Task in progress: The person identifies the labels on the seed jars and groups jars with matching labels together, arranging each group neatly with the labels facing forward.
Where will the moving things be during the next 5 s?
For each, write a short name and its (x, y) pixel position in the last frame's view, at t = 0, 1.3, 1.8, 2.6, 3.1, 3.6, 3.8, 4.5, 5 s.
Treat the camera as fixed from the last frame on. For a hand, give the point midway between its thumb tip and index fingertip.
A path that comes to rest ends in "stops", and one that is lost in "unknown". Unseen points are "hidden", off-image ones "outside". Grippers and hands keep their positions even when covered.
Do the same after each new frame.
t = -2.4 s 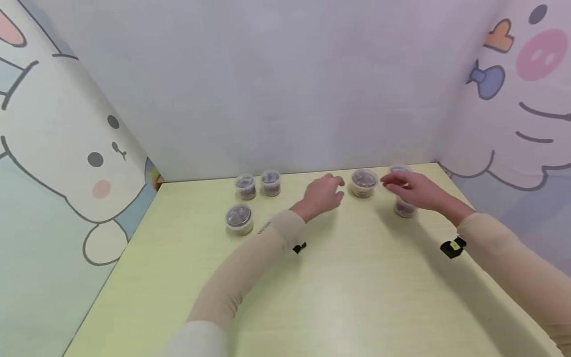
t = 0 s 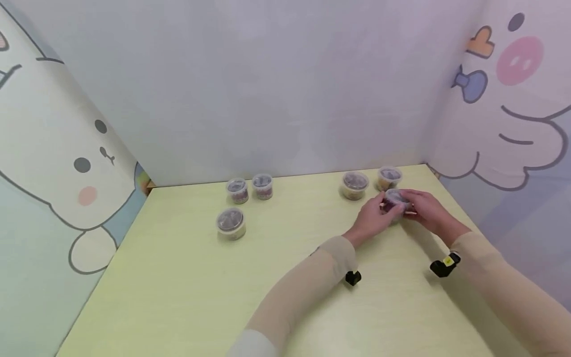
seed jar with purple label: (396, 203) (299, 203) (298, 201) (298, 201) (296, 201) (294, 202) (295, 202) (294, 198) (291, 182)
left hand: (397, 199) (294, 194) (296, 194) (293, 192) (292, 194) (288, 193) (288, 194) (287, 188) (284, 176)
right hand: (399, 192) (306, 195) (306, 191) (305, 191) (306, 191) (305, 191) (305, 193) (304, 185) (299, 174)

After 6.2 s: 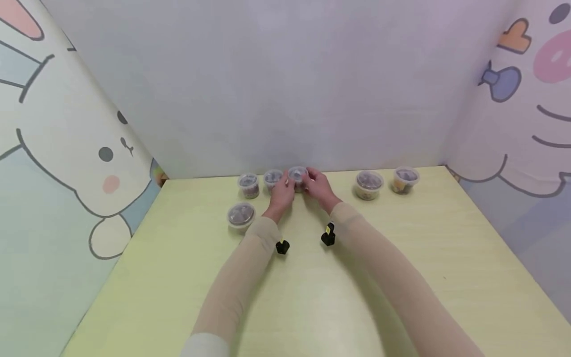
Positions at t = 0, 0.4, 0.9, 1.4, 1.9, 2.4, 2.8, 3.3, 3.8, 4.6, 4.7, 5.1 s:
wide seed jar with yellow label: (368, 184) (368, 184) (368, 184) (368, 184) (368, 184) (368, 184) (367, 183) (365, 183) (364, 184) (338, 185) (334, 187) (317, 196)
left hand: (289, 173) (289, 173) (293, 173) (310, 178) (342, 184) (359, 179) (363, 177) (362, 177) (363, 181) (331, 174) (325, 176) (311, 186)
right hand: (305, 171) (305, 170) (307, 169) (328, 163) (376, 168) (380, 171) (377, 174) (377, 174) (376, 175) (350, 175) (344, 179) (326, 190)

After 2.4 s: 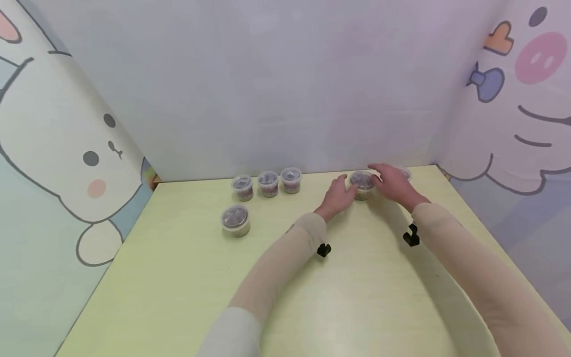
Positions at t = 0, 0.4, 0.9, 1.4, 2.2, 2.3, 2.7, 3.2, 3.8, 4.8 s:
wide seed jar with yellow label: (361, 184) (361, 183) (359, 183) (358, 184) (333, 187) (330, 189) (313, 197) (309, 202) stops
left hand: (353, 179) (357, 177) (356, 177) (357, 181) (325, 175) (320, 177) (306, 187) (305, 201) (303, 202) (300, 199)
right hand: (374, 171) (371, 174) (371, 174) (370, 175) (345, 176) (339, 180) (321, 191) (319, 192) stops

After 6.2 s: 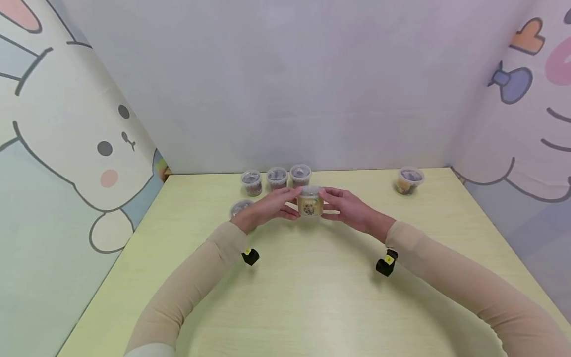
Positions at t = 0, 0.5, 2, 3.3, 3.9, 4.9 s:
wide seed jar with yellow label: (310, 202) (308, 203) (284, 206) (274, 213) stops
left hand: (303, 193) (301, 194) (277, 206) (263, 211) stops
right hand: (319, 192) (318, 194) (288, 203) (277, 209) stops

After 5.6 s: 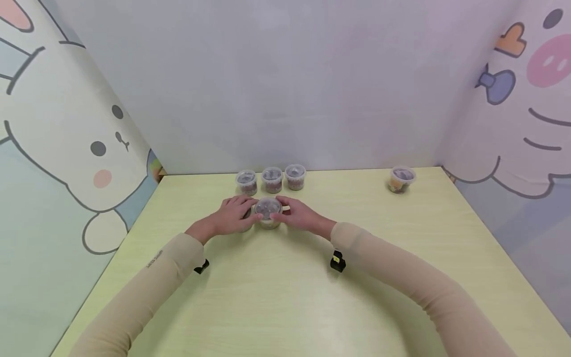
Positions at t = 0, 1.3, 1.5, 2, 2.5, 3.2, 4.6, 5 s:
seed jar with orange label: (401, 178) (401, 178) (401, 178) (399, 178) (394, 182) (387, 185) (384, 188) (370, 197)
left hand: (258, 210) (361, 188) (371, 190) (379, 191) (382, 185) (384, 180) (382, 185) (370, 190)
right hand: (272, 207) (399, 158) (410, 158) (415, 167) (407, 171) (398, 176) (394, 180) (380, 190)

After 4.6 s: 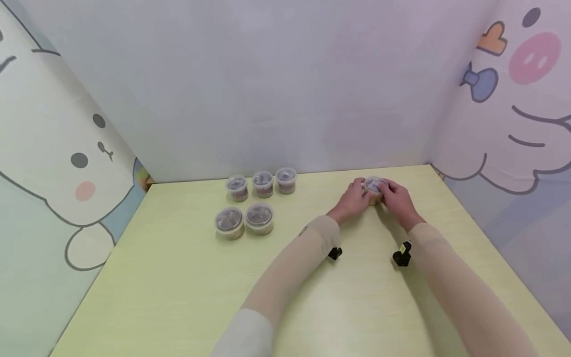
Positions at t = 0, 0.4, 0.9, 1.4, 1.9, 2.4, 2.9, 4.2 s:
seed jar with orange label: (374, 190) (361, 200) (337, 196) (317, 205) (304, 207) (304, 207) (304, 209) (298, 201)
left hand: (372, 185) (361, 192) (332, 187) (309, 192) (297, 196) (297, 197) (296, 198) (286, 193)
right hand: (384, 180) (371, 190) (345, 189) (322, 195) (308, 198) (310, 197) (310, 199) (308, 192)

